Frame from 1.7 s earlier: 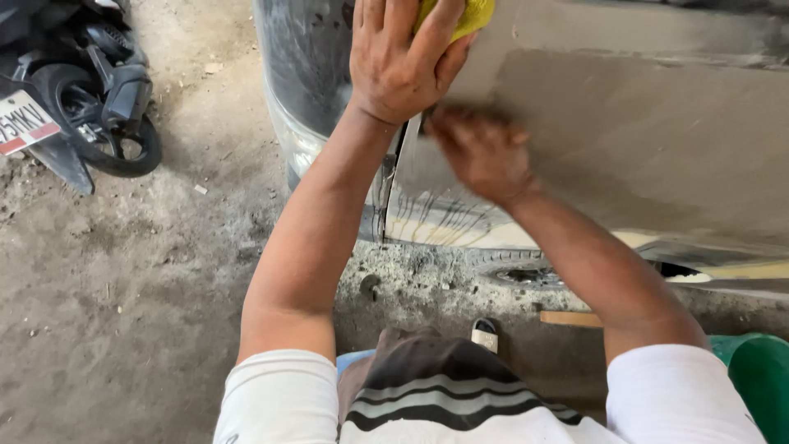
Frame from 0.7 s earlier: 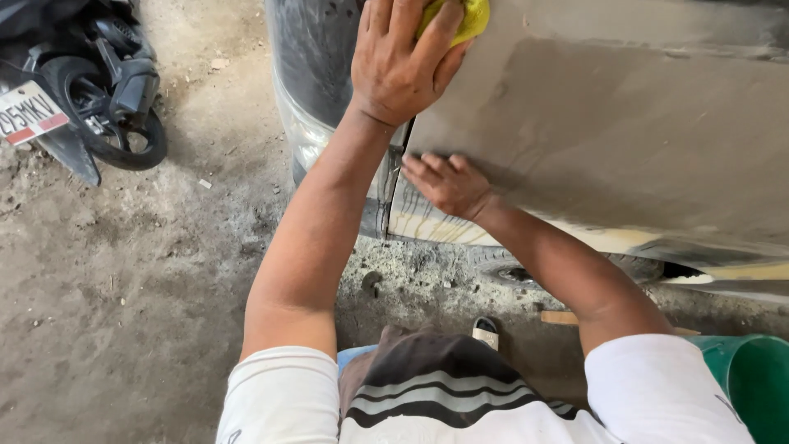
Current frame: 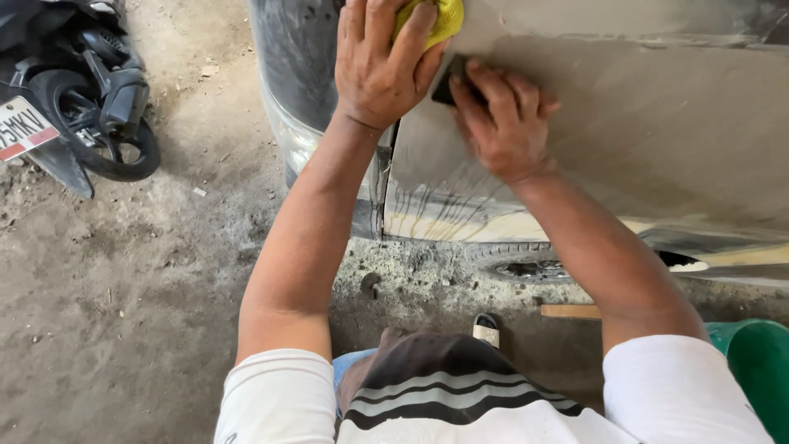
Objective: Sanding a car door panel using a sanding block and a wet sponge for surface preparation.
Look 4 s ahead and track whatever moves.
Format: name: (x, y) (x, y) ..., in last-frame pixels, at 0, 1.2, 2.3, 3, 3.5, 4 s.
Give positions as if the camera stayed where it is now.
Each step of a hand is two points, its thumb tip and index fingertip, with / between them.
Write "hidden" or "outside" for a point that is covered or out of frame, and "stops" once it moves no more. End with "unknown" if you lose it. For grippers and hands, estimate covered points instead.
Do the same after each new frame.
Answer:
black sanding block: (454, 81) (493, 62) (452, 154) (482, 71) (458, 133) (452, 152)
right hand: (453, 126)/(448, 100) (505, 88)/(505, 60) (467, 173)/(454, 157) (490, 107)/(489, 69) (468, 155)/(459, 132) (459, 160)/(448, 133)

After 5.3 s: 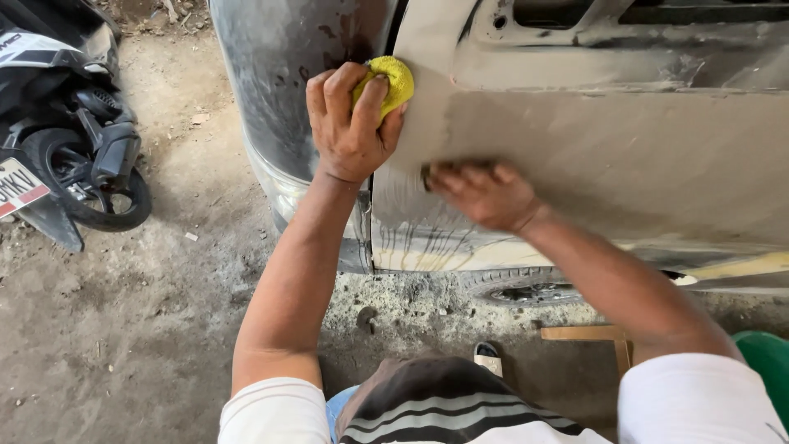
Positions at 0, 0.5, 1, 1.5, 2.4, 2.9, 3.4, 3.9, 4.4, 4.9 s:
yellow sponge cloth: (387, 84) (388, 90) (386, 88) (385, 87) (386, 85) (387, 87) (385, 90) (384, 90) (387, 82) (435, 55)
black sanding block: (433, 176) (454, 121) (449, 112) (435, 159) (440, 178) (452, 135) (457, 94) (449, 130) (424, 186) (431, 187)
left hand: (403, 95)/(381, 76) (403, 102)/(383, 82) (402, 100)/(379, 80) (402, 100)/(380, 80) (402, 99)/(379, 78) (403, 101)/(381, 80) (401, 103)/(379, 84) (401, 104)/(379, 83) (402, 98)/(381, 78) (434, 74)/(429, 40)
right hand: (446, 204)/(430, 180) (462, 139)/(457, 117) (455, 136)/(448, 112) (438, 177)/(432, 155) (445, 196)/(438, 178) (449, 153)/(456, 133) (443, 127)/(459, 100) (438, 153)/(456, 131) (431, 201)/(424, 184) (442, 200)/(434, 187)

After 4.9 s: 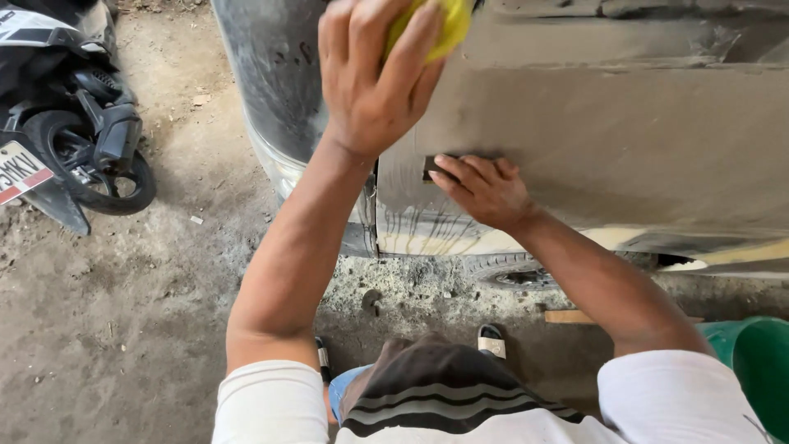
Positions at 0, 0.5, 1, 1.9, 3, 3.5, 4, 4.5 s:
yellow sponge cloth: (436, 25) (450, 174) (445, 154) (455, 228) (495, 234) (491, 221) (527, 189) (571, 108)
black sanding block: (435, 169) (516, 135) (513, 133) (464, 194) (479, 178) (486, 173) (495, 119) (493, 87)
left hand: (436, 47)/(429, 8) (454, 178)/(448, 173) (445, 156)/(448, 147) (453, 192)/(465, 181) (471, 183)/(466, 176) (464, 202)/(485, 147) (463, 138)/(487, 101) (453, 121)/(475, 86)
right hand: (446, 182)/(438, 169) (507, 149)/(520, 136) (509, 143)/(517, 133) (464, 218)/(466, 188) (488, 198)/(475, 179) (476, 188)/(470, 181) (507, 176)/(508, 160) (532, 104)/(595, 74)

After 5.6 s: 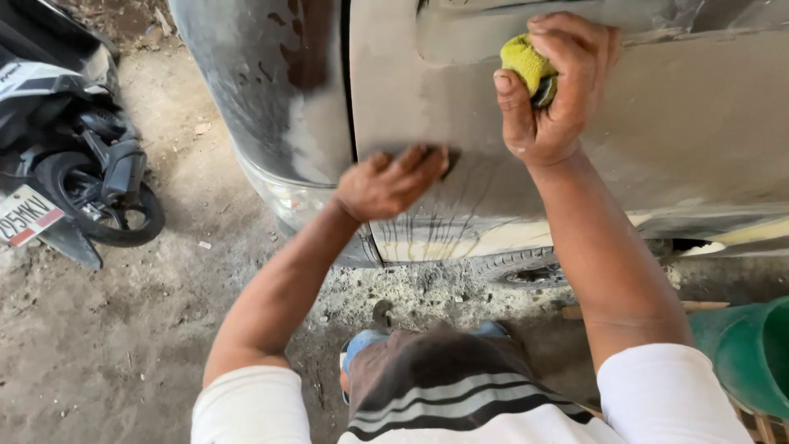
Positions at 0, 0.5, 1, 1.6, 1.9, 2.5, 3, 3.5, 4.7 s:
yellow sponge cloth: (528, 65) (543, 71) (541, 68) (538, 65) (540, 70) (535, 71) (522, 74) (528, 70) (507, 75)
black sanding block: (446, 160) (462, 107) (473, 45) (458, 162) (475, 51) (448, 166) (448, 159) (470, 76) (463, 105)
left hand: (433, 173)/(448, 152) (431, 119)/(453, 98) (438, 89)/(458, 43) (438, 176)/(454, 160) (442, 93)/(462, 56) (431, 183)/(446, 170) (433, 169)/(448, 159) (439, 108)/(458, 85) (436, 130)/(458, 109)
right hand: (496, 83)/(533, 41) (512, 85)/(549, 44) (516, 84)/(549, 45) (518, 84)/(550, 45) (518, 92)/(549, 47) (530, 93)/(546, 41) (518, 94)/(529, 50) (530, 83)/(546, 47) (515, 84)/(525, 48)

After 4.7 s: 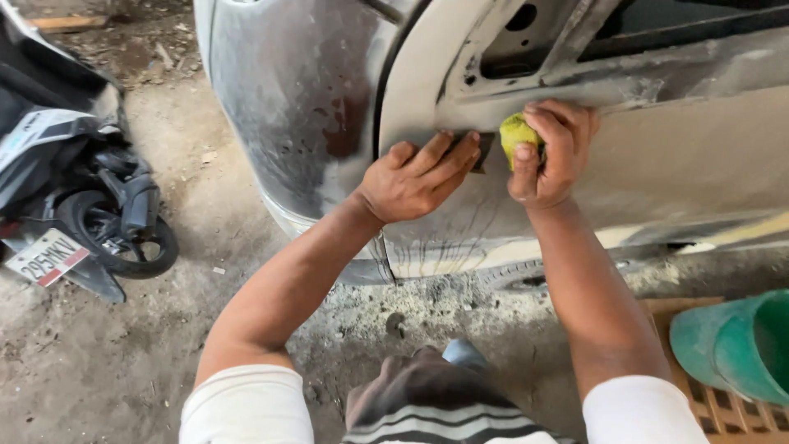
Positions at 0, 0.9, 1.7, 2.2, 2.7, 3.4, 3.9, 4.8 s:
yellow sponge cloth: (519, 136) (522, 129) (516, 135) (515, 139) (519, 130) (571, 111) (562, 113) (561, 116)
black sanding block: (477, 150) (465, 161) (472, 152) (452, 191) (453, 205) (483, 136) (477, 187) (477, 197)
left hand: (454, 172)/(473, 154) (447, 178)/(460, 160) (450, 172)/(466, 151) (440, 199)/(450, 186) (442, 219)/(451, 202) (458, 156)/(477, 133) (464, 200)/(476, 187) (464, 218)/(474, 203)
right hand: (526, 144)/(532, 113) (523, 130)/(527, 100) (516, 144)/(520, 114) (518, 143)/(521, 116) (519, 140)/(523, 110) (567, 107)/(585, 82) (563, 111)/(574, 87) (560, 118)/(570, 92)

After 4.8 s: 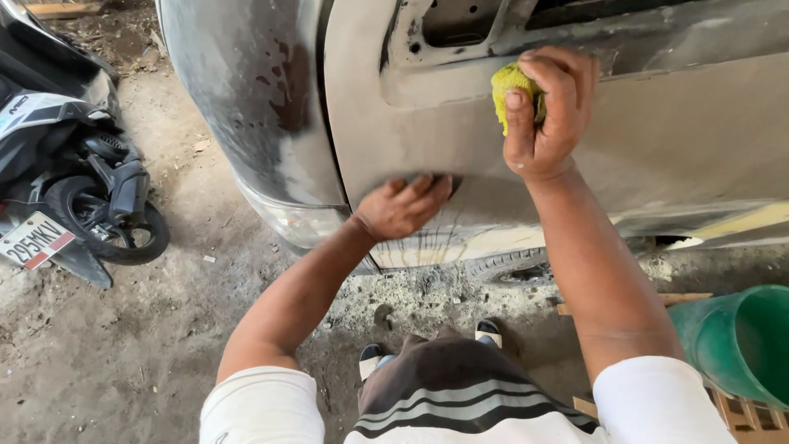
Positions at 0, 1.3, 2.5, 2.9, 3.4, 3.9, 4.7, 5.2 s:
black sanding block: (449, 184) (446, 162) (432, 121) (438, 107) (435, 140) (432, 178) (448, 182) (455, 192)
left hand: (436, 205)/(446, 189) (433, 175)/(442, 159) (412, 139)/(427, 118) (431, 132)/(434, 104) (416, 159)/(431, 138) (416, 180)/(427, 163) (430, 180)/(443, 170) (435, 208)/(451, 191)
right hand: (513, 93)/(523, 65) (514, 96)/(525, 68) (520, 101)/(549, 76) (516, 103)/(542, 79) (512, 103)/(536, 79) (517, 106)/(538, 83) (517, 106)/(538, 83) (508, 107)/(531, 82)

